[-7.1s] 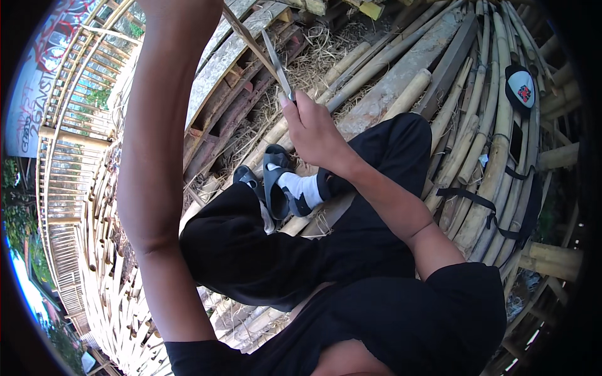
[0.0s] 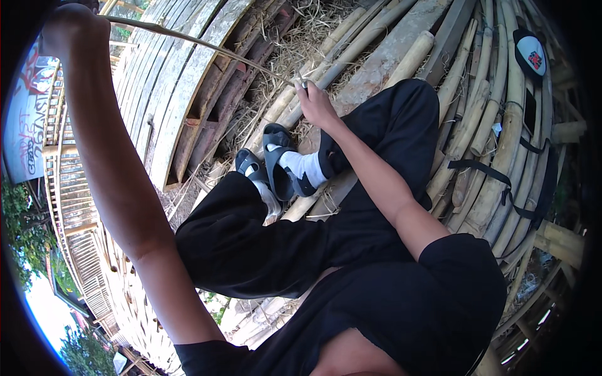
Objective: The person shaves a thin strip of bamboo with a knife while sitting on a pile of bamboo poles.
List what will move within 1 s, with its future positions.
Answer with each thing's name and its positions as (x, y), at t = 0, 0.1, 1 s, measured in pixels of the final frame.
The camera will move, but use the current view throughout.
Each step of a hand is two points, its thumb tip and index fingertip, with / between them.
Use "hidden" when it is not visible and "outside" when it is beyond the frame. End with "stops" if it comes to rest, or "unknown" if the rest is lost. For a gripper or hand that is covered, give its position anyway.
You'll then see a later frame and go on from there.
thin bamboo strip: hidden (188, 44) (168, 36)
steel knife with black handle: (303, 83) (292, 86) (230, 45)
right hand: (298, 87)/(306, 92) (287, 90)/(296, 94) (253, 73)/(268, 86)

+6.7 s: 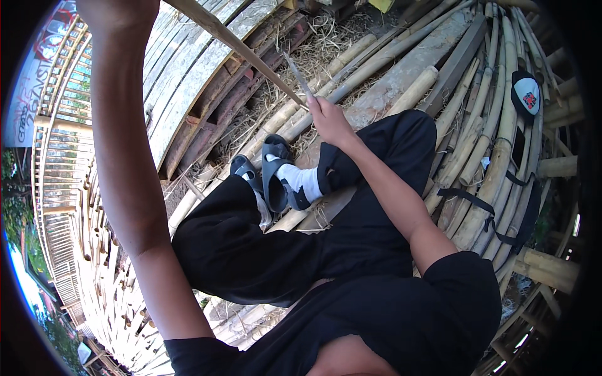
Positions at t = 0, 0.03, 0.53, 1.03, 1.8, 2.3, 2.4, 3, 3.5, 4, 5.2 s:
thin bamboo strip: (237, 45) (247, 42) (224, 41) (232, 41) (244, 45) (234, 45) (233, 45) (227, 48) (207, 45) (200, 32) (213, 47)
steel knife with black handle: (301, 81) (304, 78) (275, 84) (286, 84) (305, 102) (290, 89) (287, 86) (287, 87) (268, 78) (274, 75) (322, 113)
right hand: (314, 101)/(319, 111) (312, 99)/(316, 110) (287, 110)/(292, 119) (290, 105)/(298, 111) (308, 117)/(315, 124) (297, 108)/(306, 117) (293, 106)/(303, 116) (293, 103)/(299, 115) (281, 102)/(287, 101) (284, 98)/(293, 102) (326, 126)/(330, 120)

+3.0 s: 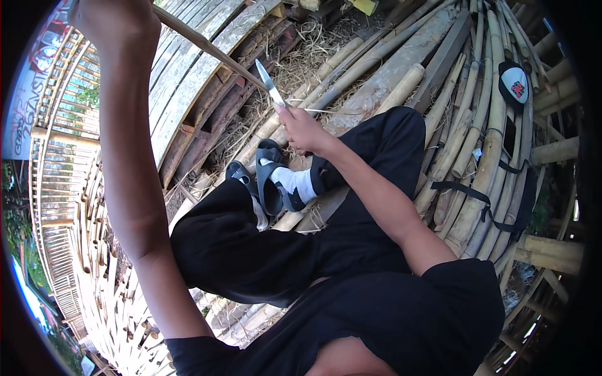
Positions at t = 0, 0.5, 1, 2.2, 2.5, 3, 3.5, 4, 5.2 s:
thin bamboo strip: (213, 51) (194, 49) (187, 36) (199, 51) (204, 44) (201, 49) (207, 49) (207, 42) (209, 51)
steel knife with black handle: (273, 90) (253, 82) (259, 79) (309, 115) (265, 87) (336, 24) (297, 71) (268, 92) (249, 85)
right hand: (279, 106)/(286, 118) (268, 104)/(273, 104) (270, 100)/(279, 105) (313, 127)/(317, 121) (285, 116)/(283, 103) (295, 79)/(299, 81) (301, 94)/(307, 104) (271, 122)/(279, 123) (257, 113)/(268, 111)

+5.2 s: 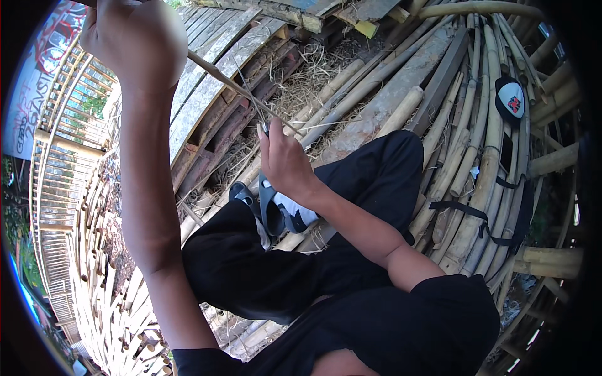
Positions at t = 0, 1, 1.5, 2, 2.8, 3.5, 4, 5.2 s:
thin bamboo strip: (226, 81) (231, 81) (232, 83) (239, 80) (232, 78) (236, 74) (243, 80) (220, 73)
steel knife with black handle: (258, 110) (287, 130) (291, 134) (298, 140) (284, 124) (299, 138) (285, 113) (269, 107)
right hand: (265, 137)/(275, 136) (279, 146)/(286, 142) (285, 149)/(293, 143) (291, 149)/(298, 148) (282, 147)/(287, 147) (296, 145)/(301, 151) (289, 133)/(295, 140) (277, 127)/(291, 128)

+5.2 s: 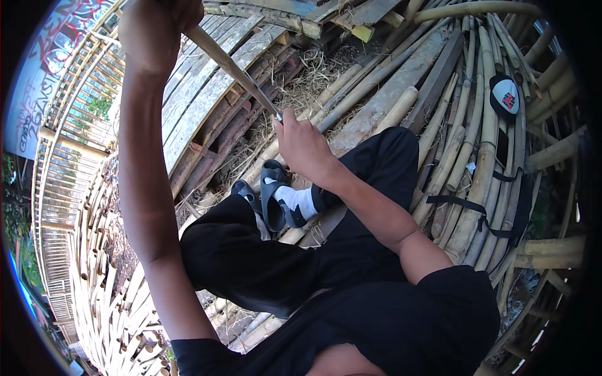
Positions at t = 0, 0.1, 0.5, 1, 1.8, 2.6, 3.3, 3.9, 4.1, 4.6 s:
thin bamboo strip: (229, 65) (226, 68) (224, 67) (230, 62) (244, 65) (224, 66) (230, 60) (244, 67) (236, 71) (246, 76)
steel knife with black handle: (269, 103) (265, 99) (248, 79) (255, 79) (281, 104) (248, 80) (253, 75) (280, 103) (279, 108) (298, 131)
left hand: outside outside/(155, 4) outside/(160, 12) outside/(159, 7) outside outside/(155, 7) outside/(167, 3) outside outside/(150, 9) outside/(158, 5)
right hand: (277, 122)/(290, 123) (275, 118)/(288, 122) (263, 105)/(275, 114) (266, 106)/(277, 120) (290, 125)/(300, 137) (256, 105)/(269, 113) (269, 105)/(279, 117) (282, 121)/(290, 130) (284, 124)/(293, 134) (299, 140)/(306, 145)

